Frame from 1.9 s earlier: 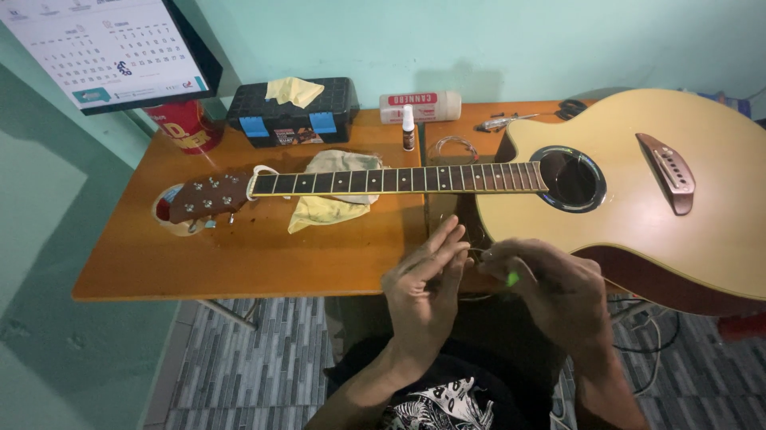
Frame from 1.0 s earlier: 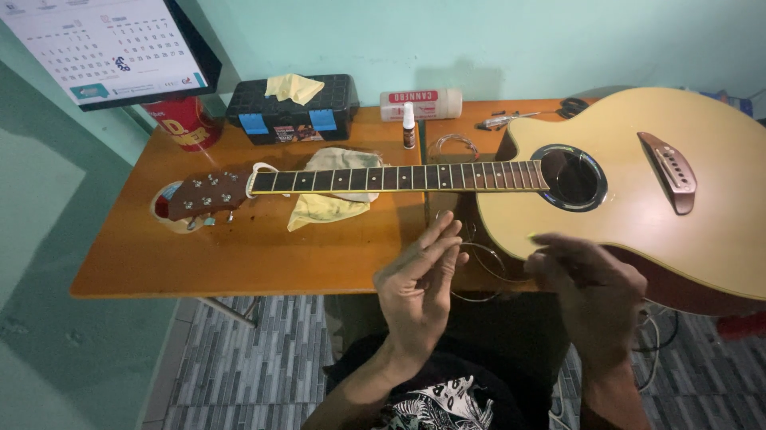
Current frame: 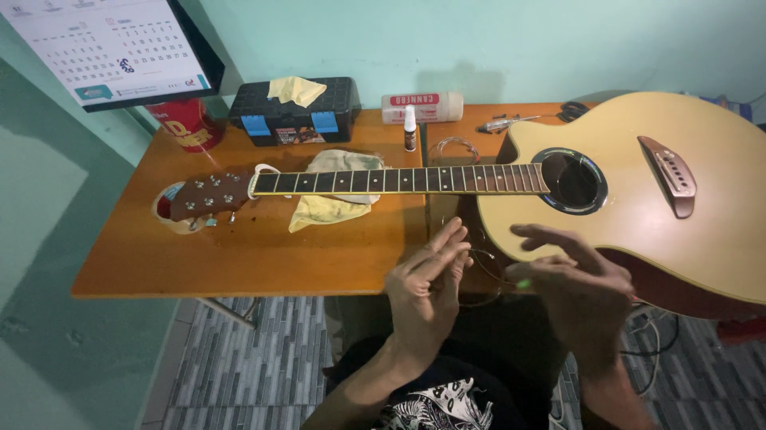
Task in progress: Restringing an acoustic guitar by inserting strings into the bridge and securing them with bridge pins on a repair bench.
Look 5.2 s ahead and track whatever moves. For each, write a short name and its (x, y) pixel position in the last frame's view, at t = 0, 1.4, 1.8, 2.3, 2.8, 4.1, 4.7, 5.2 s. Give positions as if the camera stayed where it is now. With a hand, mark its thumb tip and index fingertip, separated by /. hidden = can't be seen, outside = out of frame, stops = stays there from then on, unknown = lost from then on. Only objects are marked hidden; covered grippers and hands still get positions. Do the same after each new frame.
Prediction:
coiled guitar string with green tag: (476, 277) (485, 284) (482, 276) (482, 279) (489, 272) (483, 269) (488, 294) (493, 264)
left hand: (463, 256)/(471, 243) (466, 262)/(473, 238) (469, 258)/(472, 241) (465, 255)/(468, 236) (480, 260)/(484, 245) (476, 259)/(484, 267) (484, 275)/(492, 285) (461, 251)/(471, 244)
right hand: (513, 266)/(512, 270) (497, 269)/(484, 253) (496, 264)/(505, 237) (501, 264)/(486, 251) (506, 275)/(495, 275) (491, 264)/(472, 216) (489, 258)/(477, 269) (523, 262)/(529, 280)

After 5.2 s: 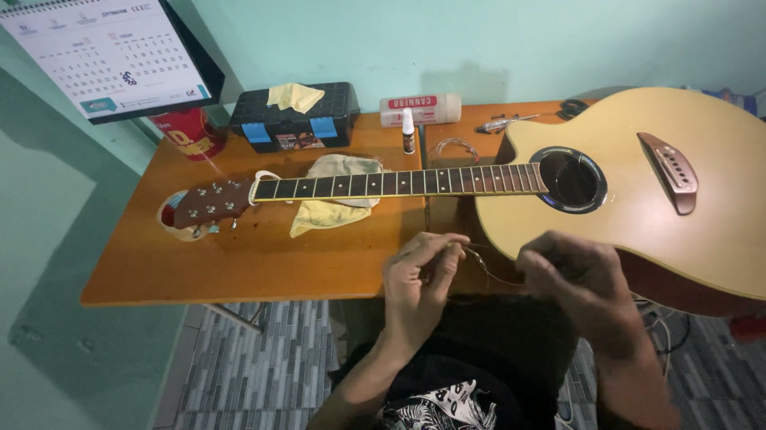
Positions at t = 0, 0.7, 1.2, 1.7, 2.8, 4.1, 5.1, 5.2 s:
coiled guitar string with green tag: (491, 265) (481, 258) (483, 263) (469, 272) (483, 263) (484, 267) (478, 254) (475, 254)
right hand: (521, 263)/(528, 281) (495, 269)/(501, 278) (508, 272)/(517, 285) (534, 266)/(527, 246) (500, 256)/(500, 256) (514, 244)/(491, 250) (482, 250)/(481, 244) (483, 247)/(486, 243)

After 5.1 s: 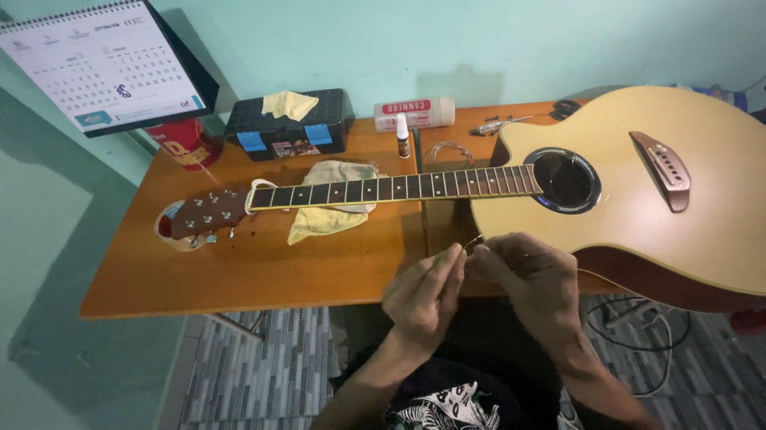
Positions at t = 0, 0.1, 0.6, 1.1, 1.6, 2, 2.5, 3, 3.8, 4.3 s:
coiled guitar string with green tag: (472, 258) (469, 258) (466, 266) (468, 269) (468, 262) (470, 267) (469, 269) (467, 264) (474, 268) (498, 247)
left hand: (460, 255)/(459, 244) (455, 257)/(460, 243) (455, 256)/(454, 246) (454, 265)/(466, 251) (460, 259)/(460, 250) (464, 258)/(465, 249) (454, 265)/(462, 248) (456, 253)/(459, 235) (468, 258)/(469, 248) (481, 224)/(481, 221)
right hand: (476, 253)/(475, 247) (477, 250)/(479, 247) (478, 259)/(485, 252) (481, 258)/(465, 254) (478, 261)/(476, 257) (471, 266)/(474, 260) (476, 264)/(467, 259) (475, 260)/(469, 256) (486, 265)/(481, 248) (530, 226)/(522, 209)

